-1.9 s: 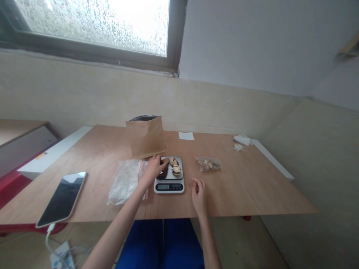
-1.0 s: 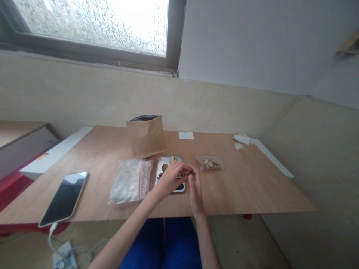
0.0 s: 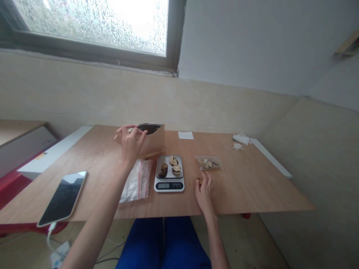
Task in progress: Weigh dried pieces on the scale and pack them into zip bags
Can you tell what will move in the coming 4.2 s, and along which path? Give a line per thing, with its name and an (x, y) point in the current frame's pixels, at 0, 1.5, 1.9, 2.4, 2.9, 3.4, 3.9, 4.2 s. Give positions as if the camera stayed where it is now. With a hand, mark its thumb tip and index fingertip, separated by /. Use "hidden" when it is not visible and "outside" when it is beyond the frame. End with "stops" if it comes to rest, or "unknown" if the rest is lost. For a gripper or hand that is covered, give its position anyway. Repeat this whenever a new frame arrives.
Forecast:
kraft paper pouch with red label: (150, 141) (152, 155) (152, 154) (152, 154) (152, 154) (152, 155) (146, 148) (146, 137)
small dark dried piece: hidden hidden hidden hidden hidden (166, 168) (168, 162) (163, 158)
left hand: (146, 132)/(143, 136) (149, 166)/(150, 165) (150, 164)/(150, 164) (151, 166)/(153, 165) (151, 165)/(152, 164) (149, 160)/(151, 158) (135, 141)/(136, 139) (131, 129)/(126, 122)
right hand: (198, 180)/(200, 172) (154, 166)/(151, 160) (157, 168)/(154, 161) (155, 162)/(153, 158) (158, 169)/(154, 164) (168, 171)/(168, 168) (172, 161)/(170, 159) (167, 156)/(163, 156)

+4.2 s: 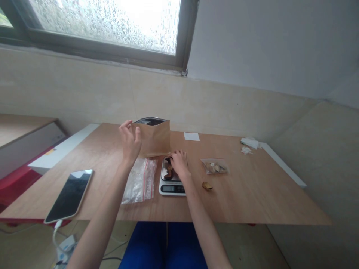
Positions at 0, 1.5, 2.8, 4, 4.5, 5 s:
clear zip bag with red seal: hidden (157, 174) (149, 171) (159, 165) stops
pale round dried piece: (183, 173) (183, 173) (183, 173) (182, 173) (168, 171) (156, 172)
left hand: (138, 129)/(133, 122) (162, 186)/(162, 180) (150, 181)/(151, 176) (153, 162)/(152, 165) (154, 163)/(152, 168) (150, 165)/(147, 170)
right hand: (172, 158)/(169, 158) (168, 184)/(165, 180) (161, 173)/(162, 166) (181, 173)/(182, 169) (165, 167)/(164, 166) (180, 168)/(178, 161)

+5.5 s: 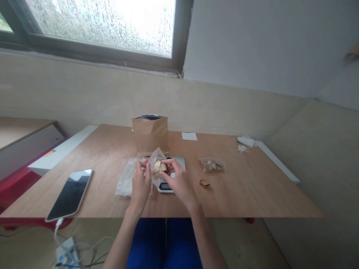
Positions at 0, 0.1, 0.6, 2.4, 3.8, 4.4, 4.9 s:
clear zip bag with red seal: (157, 166) (158, 166) (156, 170) (156, 170) (157, 170) (166, 174) (166, 182)
pale round dried piece: (156, 170) hidden hidden (156, 178) (160, 175) (168, 181) (169, 188)
pale curved dried piece: (163, 167) (160, 168) hidden (158, 175) (163, 173) (174, 180) (179, 188)
reddish-brown dried piece: hidden hidden hidden (154, 168) (154, 165) (160, 169) (157, 178)
right hand: (161, 172)/(162, 164) (160, 171)/(156, 167) (152, 171)/(148, 170) (166, 173)/(165, 167) (166, 173)/(170, 160) (180, 170)/(172, 169) (186, 170)/(181, 171)

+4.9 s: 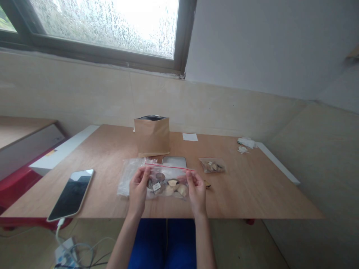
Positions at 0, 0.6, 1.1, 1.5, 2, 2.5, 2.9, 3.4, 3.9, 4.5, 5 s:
reddish-brown dried piece: (158, 179) (159, 181) (159, 180) (163, 181) (162, 182) (162, 183) (164, 183) (165, 186) hidden hidden hidden
left hand: (150, 169)/(152, 170) (147, 170)/(149, 170) (148, 169)/(150, 172) (155, 172)/(155, 172) (154, 171)/(155, 174) (157, 173)/(159, 177) (159, 174)/(159, 175) (163, 177)/(164, 178) (163, 176)/(163, 175) (170, 179)/(172, 182) (170, 177)/(172, 180)
right hand: (188, 171)/(182, 172) (194, 171)/(186, 173) (191, 171)/(185, 174) (191, 171)/(187, 174) (191, 172)/(187, 175) (184, 174)/(181, 174) (186, 174)/(184, 175) (183, 177)/(180, 176) (181, 178)/(180, 179) stops

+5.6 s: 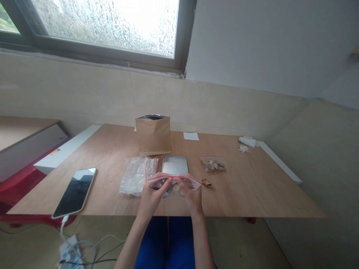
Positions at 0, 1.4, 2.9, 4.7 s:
kraft paper pouch with red label: (154, 135) (154, 135) (154, 138) (159, 156)
clear zip bag with red seal: (174, 186) (174, 187) (218, 171) (218, 171)
curled golden-brown dried piece: (206, 182) (206, 182) (195, 171) hidden
pale round dried piece: (176, 188) (179, 191) (222, 174) (222, 174)
pale curved dried piece: hidden (188, 193) (228, 177) (228, 177)
reddish-brown dried piece: hidden (162, 190) (213, 172) (213, 172)
left hand: (172, 178)/(173, 181) (153, 170)/(166, 174) (142, 122)/(139, 124) (154, 163)/(157, 158)
right hand: (176, 178)/(176, 179) (198, 172)/(182, 182) (195, 172)/(193, 168) (158, 161)/(151, 156)

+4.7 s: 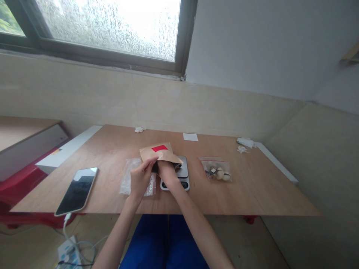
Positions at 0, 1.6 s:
left hand: (154, 163)/(158, 158) (146, 153)/(148, 149)
right hand: (158, 161)/(151, 156) (184, 160)/(183, 157)

